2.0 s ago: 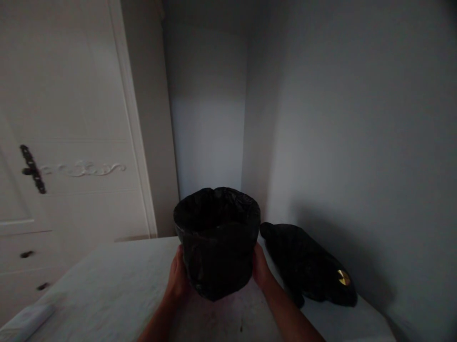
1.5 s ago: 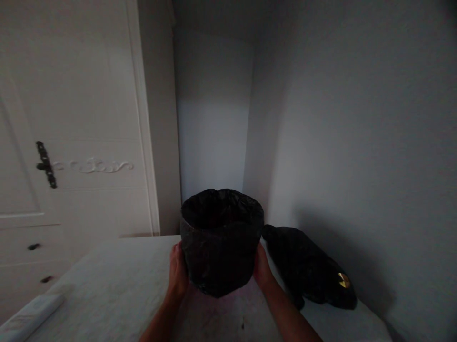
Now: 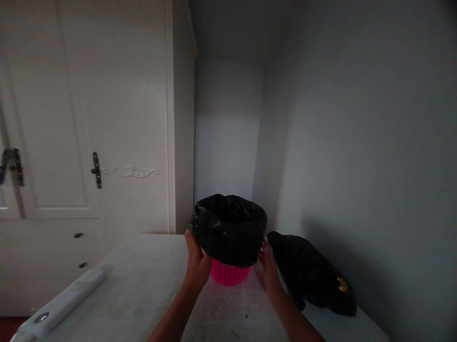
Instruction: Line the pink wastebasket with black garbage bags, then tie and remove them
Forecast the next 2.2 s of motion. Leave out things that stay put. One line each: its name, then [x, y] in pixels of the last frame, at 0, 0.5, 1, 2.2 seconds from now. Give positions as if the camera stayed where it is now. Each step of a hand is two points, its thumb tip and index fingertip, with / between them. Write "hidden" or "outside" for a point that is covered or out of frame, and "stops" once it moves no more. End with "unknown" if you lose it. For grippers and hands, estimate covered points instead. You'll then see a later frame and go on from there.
pink plastic wastebasket: [229, 273] [226, 265] [227, 262] [232, 262]
black garbage bag: [229, 230] [229, 223] [229, 213] [229, 215]
left hand: [210, 241]/[200, 224] [213, 229]/[201, 216] [209, 226]/[203, 220] [213, 227]/[199, 212]
right hand: [266, 246]/[261, 237] [240, 258]/[249, 229] [224, 232]/[219, 230] [255, 224]/[247, 208]

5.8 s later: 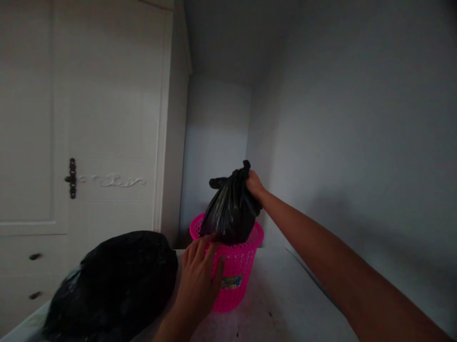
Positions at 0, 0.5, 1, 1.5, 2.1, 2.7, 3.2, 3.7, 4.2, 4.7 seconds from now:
pink plastic wastebasket: [232, 269] [228, 280] stops
black garbage bag: [231, 209] [235, 231] [235, 232] [235, 235] [233, 236] [230, 229] [229, 227] [222, 235] [220, 238] [224, 257]
left hand: [219, 256]/[223, 244] [214, 219]/[216, 208] [208, 218]/[216, 213] [224, 218]/[222, 219] [226, 215]/[226, 217] [208, 209]/[208, 199] [202, 206]/[203, 196] [171, 226]/[177, 224] [177, 237]/[176, 230] [185, 234]/[186, 231]
right hand: [235, 174]/[233, 177] [224, 207]/[218, 208] [231, 201]/[226, 211] [235, 211]/[227, 213] [228, 218]/[225, 219] [234, 213]/[233, 217] [232, 208]/[232, 210] [282, 237]/[273, 238] [277, 213]/[266, 231] [263, 257]/[247, 256]

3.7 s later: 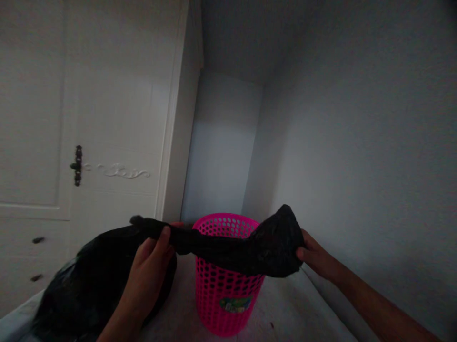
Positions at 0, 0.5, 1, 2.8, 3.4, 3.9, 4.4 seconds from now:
black garbage bag: [232, 250] [230, 259] [231, 275] [230, 253] [229, 250] [230, 248] [229, 256]
left hand: [173, 227]/[179, 225] [179, 239]/[178, 232] [187, 237]/[188, 233] [194, 229]/[196, 222] [200, 221]/[198, 222] [204, 227]/[204, 227] [193, 247]/[191, 244]
right hand: [295, 251]/[282, 249] [292, 225]/[277, 243] [269, 270]/[252, 266] [269, 231]/[261, 223] [250, 222]/[250, 228] [249, 233]/[247, 242] unknown

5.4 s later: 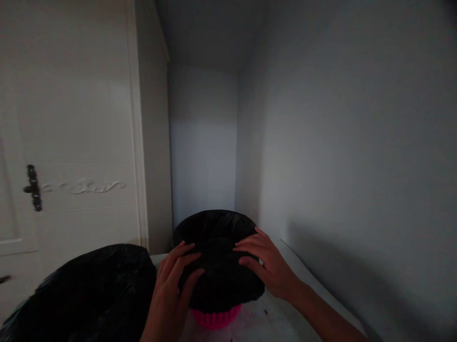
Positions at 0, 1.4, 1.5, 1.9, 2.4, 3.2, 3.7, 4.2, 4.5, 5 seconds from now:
pink plastic wastebasket: [216, 317] [214, 280] stops
black garbage bag: [218, 259] [216, 241] stops
left hand: [196, 266]/[199, 254] [196, 256]/[195, 251] stops

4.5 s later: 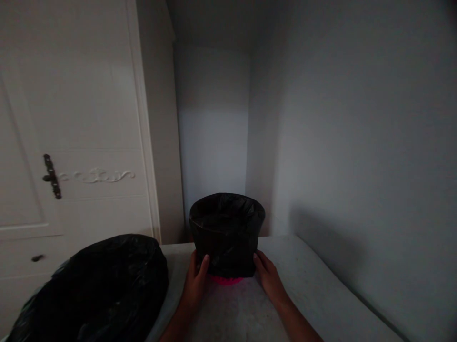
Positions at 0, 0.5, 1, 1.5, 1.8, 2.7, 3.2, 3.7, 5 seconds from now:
pink plastic wastebasket: [227, 280] [227, 281] [226, 281] [224, 286] [224, 286] [229, 272] [223, 269] [225, 268] [237, 275]
black garbage bag: [227, 236] [226, 236] [226, 235] [226, 240] [226, 238] [221, 221] [222, 214] [225, 215] [232, 219]
left hand: [206, 253]/[206, 244] [206, 253]/[206, 245] [203, 254]/[197, 243] [195, 272]/[184, 247] [207, 270]/[187, 249] [216, 253]/[206, 233] [202, 217]/[204, 208] [205, 226]/[213, 213] [194, 214]/[196, 216]
right hand: [253, 253]/[247, 249] [253, 253]/[248, 248] [254, 253]/[250, 247] [259, 262]/[265, 240] [261, 255]/[266, 236] [244, 232]/[245, 205] [241, 210]/[239, 214] [252, 217]/[241, 210] [255, 175]/[249, 178]

